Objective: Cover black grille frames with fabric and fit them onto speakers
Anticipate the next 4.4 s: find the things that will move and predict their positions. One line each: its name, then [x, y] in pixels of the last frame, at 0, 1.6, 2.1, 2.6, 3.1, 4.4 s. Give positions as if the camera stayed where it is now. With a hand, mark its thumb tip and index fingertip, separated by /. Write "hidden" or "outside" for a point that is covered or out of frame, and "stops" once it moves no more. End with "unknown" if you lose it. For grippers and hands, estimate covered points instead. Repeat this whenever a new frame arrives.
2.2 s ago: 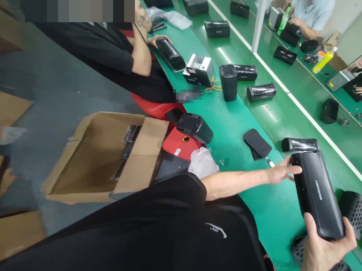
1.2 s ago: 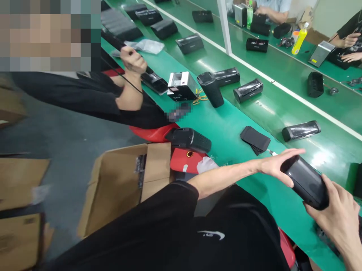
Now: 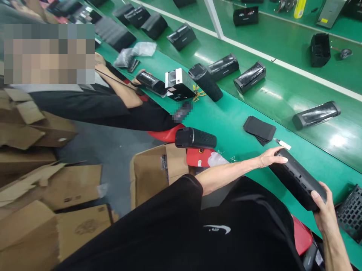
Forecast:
black speaker: [298, 179] outside hidden hidden hidden hidden
black perforated grille frame: hidden [360, 217] [289, 184] stops
right hand: [313, 193]/[319, 183] [356, 237]/[358, 233] [308, 180]/[313, 181] [265, 132]/[266, 135] [265, 134]/[268, 136] [267, 133]/[270, 135]

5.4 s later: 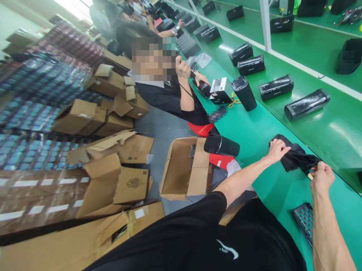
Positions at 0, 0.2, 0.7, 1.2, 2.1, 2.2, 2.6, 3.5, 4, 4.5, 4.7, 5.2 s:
black perforated grille frame: [305, 222] [305, 222] [305, 222] [305, 222] [305, 222] [305, 222] [313, 229] [334, 242] stops
black fabric piece: [303, 160] [320, 166] [356, 215] [329, 216] [310, 239] [312, 239] [312, 230] [334, 242] stops
left hand: [290, 149]/[284, 152] [289, 150]/[284, 153] [311, 167]/[308, 161] [329, 211]/[315, 203] [321, 230]/[319, 232] [312, 218]/[313, 220] [303, 208]/[304, 199] [317, 216]/[321, 200] [314, 210]/[320, 201] stops
right hand: [318, 161]/[318, 166] [341, 177]/[343, 179] outside [339, 225]/[335, 215] [325, 255]/[323, 244] [325, 251]/[321, 248] [330, 244]/[338, 248] outside [359, 270]/outside outside outside outside

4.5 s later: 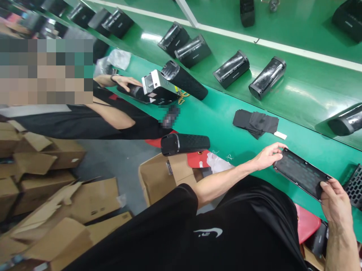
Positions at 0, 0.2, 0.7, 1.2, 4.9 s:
left hand: [284, 158]/[287, 149] [284, 159]/[287, 150] [284, 159]/[287, 150] [285, 156]/[286, 150] [305, 128]/[303, 112]
right hand: [321, 182]/[327, 182] [322, 181]/[328, 183] [320, 182]/[327, 183] [321, 181]/[326, 181] [315, 174]/[341, 136]

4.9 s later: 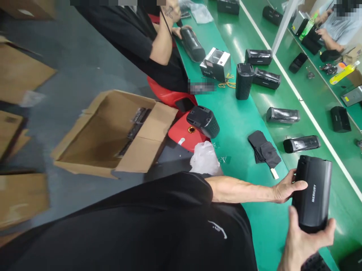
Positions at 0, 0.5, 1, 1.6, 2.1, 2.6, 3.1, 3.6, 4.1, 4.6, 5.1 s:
black perforated grille frame: hidden hidden hidden hidden hidden [271, 220] [287, 205] [334, 201] hidden hidden hidden
black speaker: [312, 193] [314, 213] [328, 216] [298, 214] [291, 216] [281, 217] [290, 205] [298, 162] stops
black perforated grille frame: hidden hidden hidden hidden hidden hidden [313, 250] [313, 250] [280, 209] stops
black fabric piece: hidden hidden hidden hidden hidden hidden hidden hidden hidden [262, 153] [271, 163]
left hand: [305, 187]/[302, 173] [304, 193]/[325, 176] [296, 192]/[302, 184] [281, 201]/[292, 178] [276, 200]/[286, 181] [274, 201]/[279, 184] [289, 184]/[287, 168] [262, 184]/[259, 182] [258, 178]/[256, 178] [258, 147]/[257, 148] [258, 149]/[257, 147]
right hand: [290, 227]/[319, 209] [302, 239]/[336, 235] [294, 224]/[330, 214] [294, 239]/[321, 229] [287, 239]/[307, 230] [286, 235]/[293, 228] [296, 224]/[291, 217] [311, 227]/[313, 238] [272, 224]/[271, 224] [262, 153]/[262, 157] [281, 172]/[280, 175]

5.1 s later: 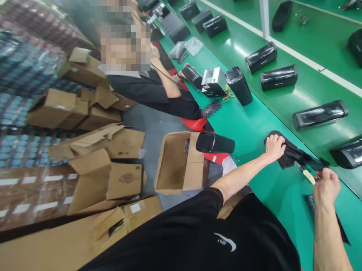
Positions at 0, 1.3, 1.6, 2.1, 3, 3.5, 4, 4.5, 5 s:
black perforated grille frame: [327, 218] [327, 218] [327, 218] [322, 217] [341, 241] [341, 243] [342, 243] [345, 245] [347, 247]
black fabric piece: [307, 159] [315, 230] [316, 217] [314, 214] [331, 233] [331, 234] [332, 234] [334, 236] [335, 238]
left hand: [286, 145]/[283, 143] [323, 218]/[322, 217] [317, 202]/[314, 198] [316, 195]/[315, 191] [324, 209]/[325, 196] [317, 212]/[323, 194] [318, 214]/[324, 197] [320, 222]/[327, 199] [323, 219]/[329, 200]
right hand: [322, 170]/[323, 172] [332, 243]/[326, 236] [331, 232]/[326, 234] [335, 233]/[334, 235] [354, 262]/[358, 263] [356, 259]/[359, 261] [357, 259]/[360, 259] [360, 261]/outside outside

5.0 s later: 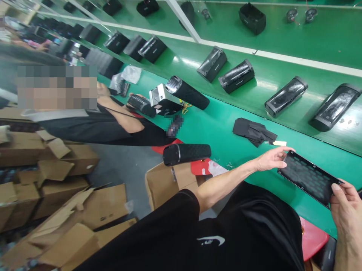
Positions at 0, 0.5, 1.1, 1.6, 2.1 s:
right hand: [332, 184]/[338, 184] [333, 183]/[338, 183] [335, 183]/[342, 184] [335, 181]/[341, 182] [336, 178]/[342, 180]

